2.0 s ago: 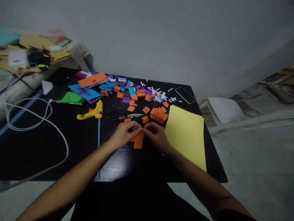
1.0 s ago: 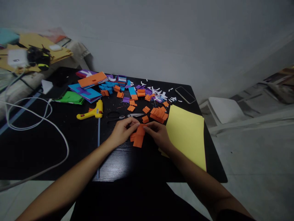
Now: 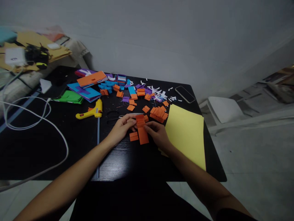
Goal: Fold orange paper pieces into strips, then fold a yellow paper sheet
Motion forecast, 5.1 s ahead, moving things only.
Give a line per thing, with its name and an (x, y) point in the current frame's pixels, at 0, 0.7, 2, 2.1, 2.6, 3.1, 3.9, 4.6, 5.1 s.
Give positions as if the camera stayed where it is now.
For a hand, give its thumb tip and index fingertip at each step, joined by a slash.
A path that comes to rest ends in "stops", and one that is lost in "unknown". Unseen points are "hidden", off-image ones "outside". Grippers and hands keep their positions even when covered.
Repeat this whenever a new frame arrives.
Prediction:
orange paper strip: (142, 130) (144, 128) (143, 123) (142, 122) (138, 122) (134, 119) (135, 119) (138, 121) (143, 125)
left hand: (137, 121)/(139, 118) (139, 127)/(140, 127) (142, 127)/(138, 122) (141, 126)/(137, 121) (140, 124)/(133, 114) (137, 120)/(127, 112) (136, 118)/(125, 112) (136, 118)/(129, 114) (142, 127)/(140, 121)
right hand: (143, 127)/(143, 128) (145, 127)/(145, 121) (145, 126)/(146, 122) (145, 126)/(145, 122) (145, 125)/(142, 122) (141, 129)/(142, 126) (143, 127)/(147, 128) (144, 128)/(143, 121) (144, 127)/(146, 126)

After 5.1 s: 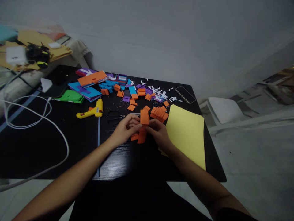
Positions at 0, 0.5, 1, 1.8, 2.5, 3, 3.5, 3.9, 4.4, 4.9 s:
orange paper strip: (143, 125) (144, 128) (144, 134) (138, 137) (138, 141) (137, 136) (143, 135) (144, 131) (140, 128) (142, 129)
left hand: (143, 126)/(140, 121) (140, 125)/(140, 126) (143, 128)/(140, 130) (140, 128)/(138, 130) (141, 130)/(140, 133) (140, 126)/(138, 129) (136, 127)/(136, 129) (137, 131)/(142, 124) (140, 125)/(139, 126) (140, 124)/(137, 124)
right hand: (144, 127)/(146, 126) (146, 128)/(145, 126) (147, 127)/(145, 126) (143, 131)/(144, 132) (143, 132)/(143, 133) (143, 128)/(144, 130) (146, 128)/(146, 130) (146, 126)/(146, 128) (146, 124)/(145, 126) (144, 127)/(147, 125)

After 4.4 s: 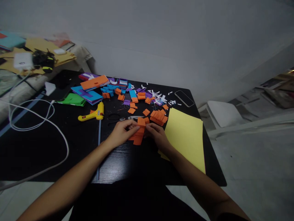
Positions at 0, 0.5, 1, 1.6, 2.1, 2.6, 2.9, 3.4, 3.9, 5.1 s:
orange paper strip: (140, 131) (142, 132) (141, 134) (141, 134) (141, 133) (141, 131) (141, 134) (139, 138) (141, 135) (143, 129)

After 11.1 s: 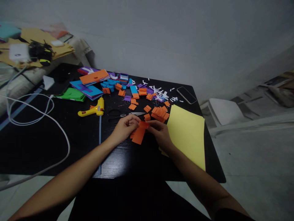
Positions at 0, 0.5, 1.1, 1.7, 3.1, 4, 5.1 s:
left hand: (141, 125)/(140, 122) (142, 122)/(141, 125) (144, 126)/(143, 124) (144, 128)/(143, 125) (145, 129)/(143, 131) (144, 127)/(142, 129) (141, 122)/(141, 122)

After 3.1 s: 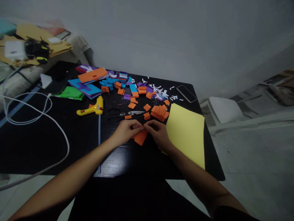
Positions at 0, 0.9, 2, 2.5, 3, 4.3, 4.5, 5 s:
orange paper strip: (141, 136) (140, 135) (142, 128) (143, 127) (145, 128) (142, 124) stops
left hand: (145, 128)/(142, 130) (144, 125)/(142, 128) (140, 120)/(140, 120) (141, 121)/(141, 120) (141, 122)/(143, 118) (142, 122)/(143, 123) (141, 123)/(144, 120) (140, 128)/(143, 120)
right hand: (144, 125)/(144, 127) (144, 125)/(144, 127) (146, 122)/(148, 122) (145, 125)/(148, 123) (148, 124)/(144, 123) (143, 127)/(143, 120) (144, 125)/(143, 122) (145, 125)/(144, 117)

